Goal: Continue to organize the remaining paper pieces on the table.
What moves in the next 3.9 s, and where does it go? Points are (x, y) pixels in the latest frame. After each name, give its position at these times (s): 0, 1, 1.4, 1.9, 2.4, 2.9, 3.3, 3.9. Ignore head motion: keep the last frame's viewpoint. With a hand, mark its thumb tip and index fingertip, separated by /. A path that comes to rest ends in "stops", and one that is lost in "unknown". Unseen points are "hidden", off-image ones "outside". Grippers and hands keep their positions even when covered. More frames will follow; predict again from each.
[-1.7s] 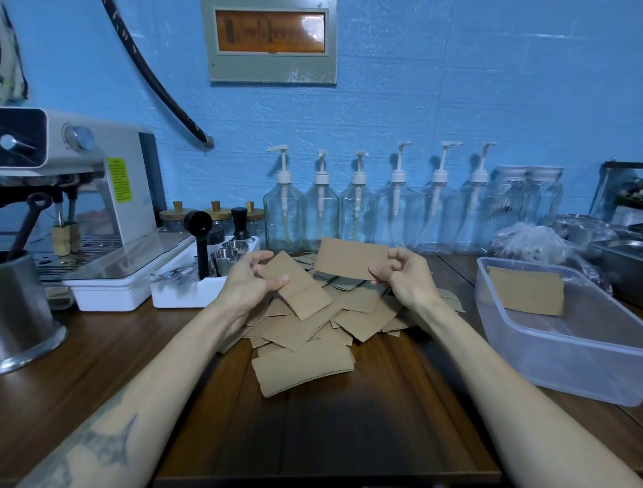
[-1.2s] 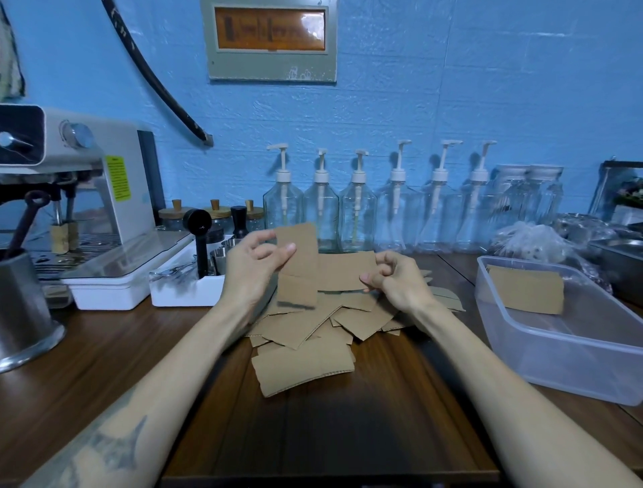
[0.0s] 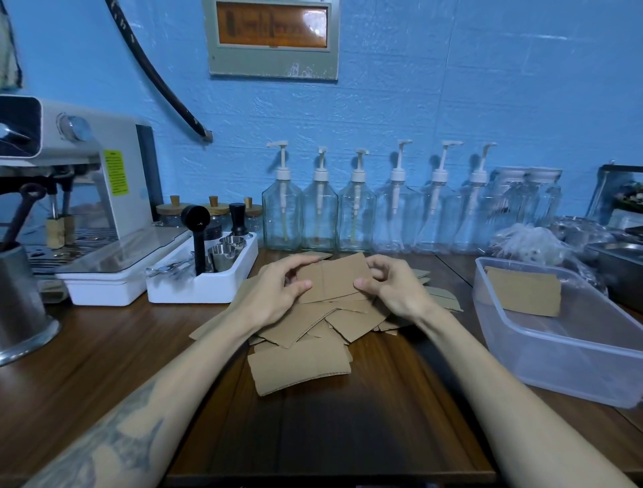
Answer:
stack of brown cardboard sleeves: (337, 277) (346, 269) (350, 265) (352, 261) (369, 244) (368, 244) (345, 269) (338, 277)
brown cardboard sleeve: hidden (291, 278) (294, 280) (303, 282) (315, 274) (327, 276) (292, 269) (320, 278)
left hand: (314, 281)/(324, 253) (299, 285)/(282, 265) (312, 294)/(286, 263) (309, 294)/(288, 263) (316, 304)/(301, 268) (309, 279)/(304, 266) (296, 246)/(291, 225) (306, 281)/(308, 255)
right hand: (358, 284)/(353, 270) (365, 275)/(365, 250) (370, 273)/(371, 250) (374, 270)/(376, 246) (385, 257)/(391, 233) (384, 257)/(390, 234) (360, 277)/(360, 248) (369, 281)/(356, 253)

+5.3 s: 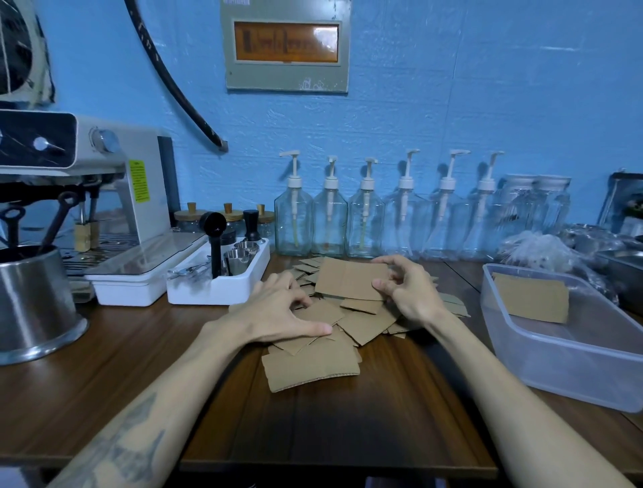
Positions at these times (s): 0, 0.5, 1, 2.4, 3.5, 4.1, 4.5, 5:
stack of brown cardboard sleeves: (353, 279) (354, 279) (353, 281) (340, 286) (349, 279) (357, 283) (337, 287) (336, 291)
brown cardboard sleeve: (311, 319) (317, 289) (307, 279) (338, 286) hidden hidden hidden hidden
stained brown cardboard sleeve: hidden hidden hidden hidden (292, 299) (321, 284) (331, 290) hidden
left hand: (331, 325)/(315, 304) (330, 297)/(331, 267) (305, 266)/(290, 236) (318, 289)/(320, 259) (304, 304)/(293, 281) (321, 274)/(327, 264) (318, 290)/(313, 249) (323, 285)/(325, 260)
right hand: (373, 280)/(372, 260) (373, 280)/(371, 261) (370, 281)/(366, 262) (365, 283)/(356, 265) (374, 278)/(368, 260) (371, 280)/(365, 262) (365, 286)/(355, 265) (354, 293)/(345, 264)

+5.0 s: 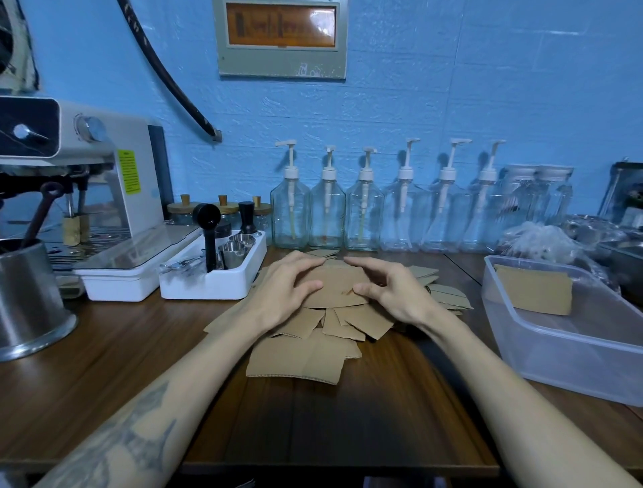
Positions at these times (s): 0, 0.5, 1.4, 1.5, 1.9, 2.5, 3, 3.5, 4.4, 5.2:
stack of brown cardboard sleeves: (335, 285) (339, 277) (350, 273) (350, 273) (353, 271) (355, 271) (355, 271) (352, 276) (334, 279) (332, 280)
brown cardboard sleeve: hidden hidden hidden hidden (286, 273) (284, 287) (291, 272) (304, 254) (331, 279) hidden
left hand: (321, 278)/(324, 253) (312, 268)/(311, 249) (293, 282)/(280, 292) (292, 283)/(285, 287) (295, 284)/(286, 276) (295, 283)/(281, 278) (287, 286)/(281, 254) (284, 254)/(279, 242) (312, 276)/(295, 255) (309, 277)/(307, 248)
right hand: (353, 286)/(344, 257) (364, 280)/(356, 256) (373, 277)/(367, 253) (372, 276)/(366, 251) (376, 276)/(370, 251) (376, 276)/(371, 252) (377, 276)/(372, 251) (378, 277)/(371, 254) (371, 280)/(351, 252) (355, 281)/(346, 256)

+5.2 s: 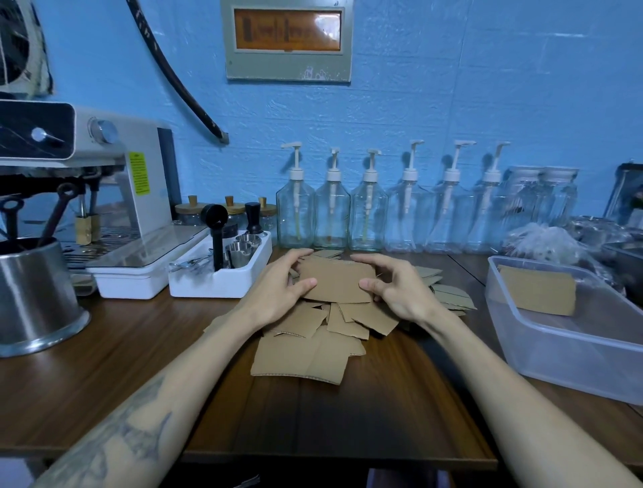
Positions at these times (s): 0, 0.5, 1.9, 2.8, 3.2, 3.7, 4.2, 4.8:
stack of brown cardboard sleeves: (337, 280) (342, 280) (355, 281) (334, 283) (339, 276) (353, 274) (350, 276) (359, 280)
brown cardboard sleeve: (215, 325) (248, 321) (314, 272) (332, 283) hidden hidden hidden hidden
brown cardboard sleeve: (300, 358) (300, 358) (300, 358) (300, 358) (300, 358) (300, 358) (303, 360) (307, 296)
left hand: (314, 277)/(312, 248) (273, 288)/(265, 281) (305, 271)/(298, 260) (319, 276)/(314, 255) (316, 276)/(312, 249) (289, 291)/(285, 278) (327, 368)/(332, 335) (325, 278)/(321, 273)
right hand: (359, 281)/(350, 256) (366, 282)/(357, 257) (366, 280)/(358, 255) (354, 285)/(347, 257) (364, 279)/(357, 253) (375, 277)/(370, 253) (371, 278)/(365, 255) (369, 280)/(363, 258)

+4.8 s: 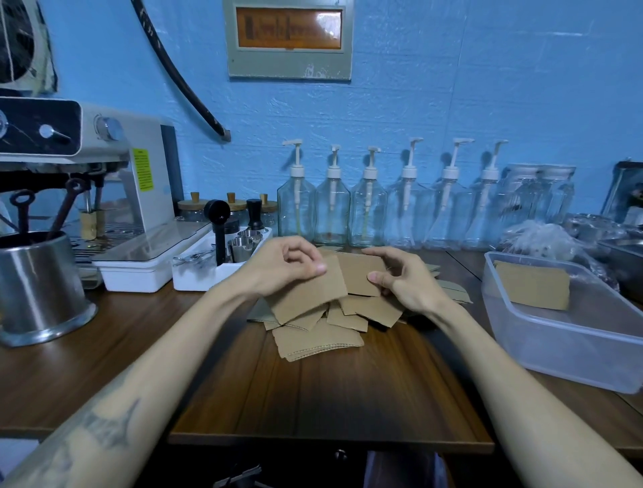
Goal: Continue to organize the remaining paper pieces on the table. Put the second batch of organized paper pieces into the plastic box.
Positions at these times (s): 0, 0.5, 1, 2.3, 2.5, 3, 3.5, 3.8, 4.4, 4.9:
stack of brown cardboard sleeves: (358, 274) (356, 274) (355, 274) (335, 279) (335, 281) (325, 282) (330, 277) (394, 248) (572, 279) (551, 294)
brown cardboard sleeve: (307, 289) (310, 263) (320, 262) (334, 280) hidden hidden hidden hidden hidden hidden
left hand: (325, 271)/(321, 266) (287, 256)/(286, 245) (299, 261)/(290, 262) (320, 276)/(316, 253) (321, 280)/(323, 247) (319, 291)/(320, 252) (323, 283)/(311, 242) (355, 269)/(348, 236) (484, 267)/(481, 262) (509, 277)/(513, 285)
right hand: (368, 274)/(362, 252) (369, 274)/(363, 251) (366, 275)/(360, 253) (358, 281)/(349, 254) (349, 279)/(343, 257) (328, 276)/(329, 253) (332, 270)/(335, 256) (397, 238)/(398, 233) (571, 270)/(573, 268) (540, 297)/(552, 290)

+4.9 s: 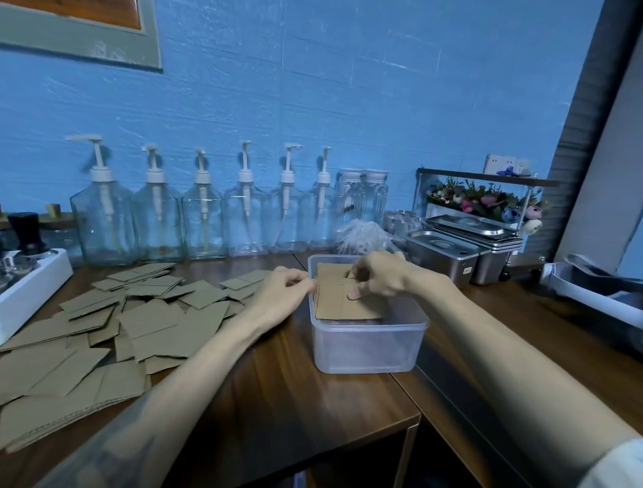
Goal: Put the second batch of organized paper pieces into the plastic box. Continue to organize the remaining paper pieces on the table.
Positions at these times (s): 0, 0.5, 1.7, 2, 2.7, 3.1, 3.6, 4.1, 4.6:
left hand: (315, 281)/(320, 287) (314, 283)/(321, 290) (309, 269)/(313, 276) (302, 271)/(301, 265) (139, 285)/(137, 266) (117, 315)/(122, 304) (124, 312)/(128, 302) (134, 324)/(132, 299) (127, 316)/(122, 303)
right hand: (347, 293)/(355, 285) (346, 284)/(348, 266) (347, 277)/(349, 268) (347, 273)/(351, 268) (178, 277)/(183, 271) (165, 302)/(170, 297) (165, 308)/(176, 299) (133, 335)/(168, 297) (133, 333)/(152, 301)

